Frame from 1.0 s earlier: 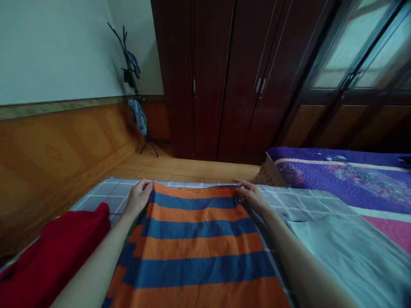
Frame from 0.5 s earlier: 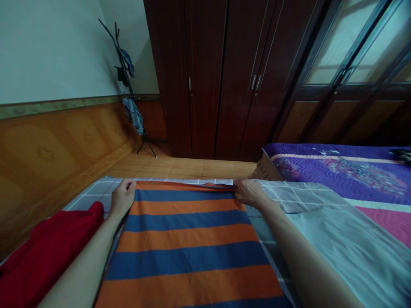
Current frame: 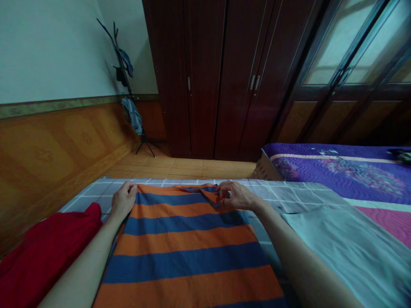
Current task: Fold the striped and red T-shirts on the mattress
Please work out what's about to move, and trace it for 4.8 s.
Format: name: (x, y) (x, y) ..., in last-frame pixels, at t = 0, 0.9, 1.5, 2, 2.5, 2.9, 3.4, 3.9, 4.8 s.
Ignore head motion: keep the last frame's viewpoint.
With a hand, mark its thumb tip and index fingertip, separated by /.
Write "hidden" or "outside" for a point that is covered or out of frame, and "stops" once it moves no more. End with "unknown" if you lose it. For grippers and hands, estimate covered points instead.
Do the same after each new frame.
orange and blue striped T-shirt: (187, 252) (187, 252) (196, 245) (204, 259) (205, 252) (204, 262) (209, 267) (216, 273) (206, 271)
left hand: (135, 186)/(136, 187) (137, 186)/(138, 188) (137, 172)/(139, 174) (154, 182)/(151, 185) (151, 179)/(151, 181) (154, 189)/(150, 190) (139, 206)/(138, 204) (151, 195)/(144, 188) (118, 235)/(118, 239)
right hand: (225, 202)/(222, 202) (222, 195)/(229, 192) (250, 176)/(248, 184) (245, 189)/(240, 183) (249, 181)/(249, 180) (247, 180)/(248, 180) (249, 179)/(249, 181) (252, 179)/(252, 180) (250, 183)/(249, 180)

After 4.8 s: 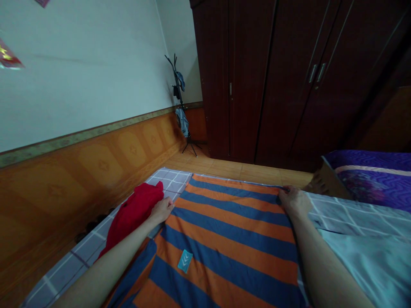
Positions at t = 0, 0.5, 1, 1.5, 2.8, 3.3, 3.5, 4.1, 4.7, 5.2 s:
orange and blue striped T-shirt: (225, 244) (228, 243) (227, 242) (204, 260) (204, 260) (204, 260) (204, 260) (229, 255) (246, 253) (236, 252)
left hand: (172, 205)/(171, 207) (197, 189)/(195, 184) (190, 193)/(191, 184) (156, 239)/(153, 242) (136, 247)/(136, 252) unknown
right hand: (283, 190)/(284, 188) (285, 190)/(286, 188) (281, 190)/(282, 187) (269, 189)/(283, 184) (155, 253)/(166, 225) (286, 267)/(280, 256) outside outside outside outside

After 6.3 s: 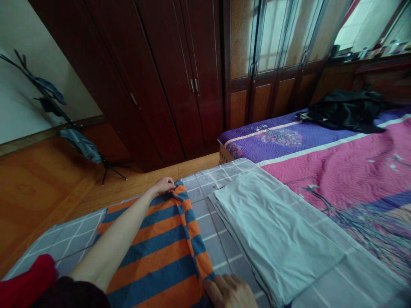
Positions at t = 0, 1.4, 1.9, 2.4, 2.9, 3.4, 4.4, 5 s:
orange and blue striped T-shirt: (153, 261) (166, 255) (160, 259) (151, 300) outside (144, 302) outside (139, 304)
left hand: (178, 186)/(176, 185) (199, 171)/(197, 171) (209, 189)/(207, 178) (209, 225)/(205, 204) outside outside outside outside

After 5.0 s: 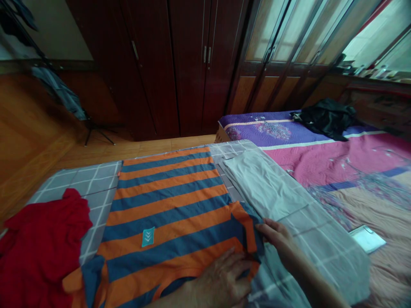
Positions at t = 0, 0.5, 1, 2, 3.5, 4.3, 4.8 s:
orange and blue striped T-shirt: (172, 224) (171, 225) (171, 225) (171, 225) (176, 209) (168, 212) (169, 213)
left hand: (251, 301)/(250, 285) (248, 298)/(242, 288) outside/(244, 302) (222, 254)/(226, 245) outside outside outside/(57, 287)

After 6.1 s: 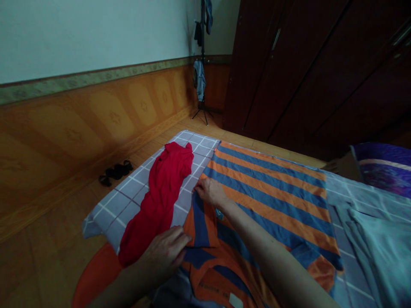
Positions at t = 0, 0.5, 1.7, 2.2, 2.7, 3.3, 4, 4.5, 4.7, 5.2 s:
orange and blue striped T-shirt: (257, 214) (257, 212) (259, 216) (259, 228) (259, 228) (259, 228) (276, 266) (282, 256) (284, 252) (260, 210)
left hand: (178, 249)/(190, 244) (173, 247)/(187, 228) (185, 252)/(191, 247) (204, 226)/(207, 201) (203, 263)/(217, 235) (180, 266)/(210, 266) (182, 287)/(202, 297) unknown
right hand: (198, 189)/(197, 189) (208, 192)/(207, 193) (221, 226)/(217, 203) (235, 249)/(231, 222) outside outside outside unknown

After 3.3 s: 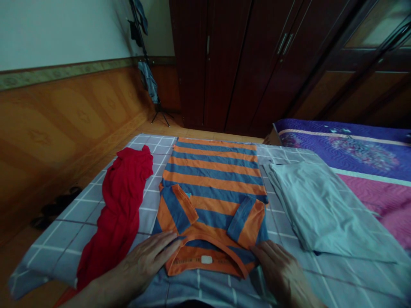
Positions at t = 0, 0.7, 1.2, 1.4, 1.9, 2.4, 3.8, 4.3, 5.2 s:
orange and blue striped T-shirt: (212, 201) (217, 212) (220, 204) (221, 200) (216, 184) (217, 182) (211, 172) stops
left hand: (153, 257)/(180, 243) (149, 266)/(170, 265) unknown
right hand: (269, 257)/(251, 251) (297, 272)/(279, 272) unknown

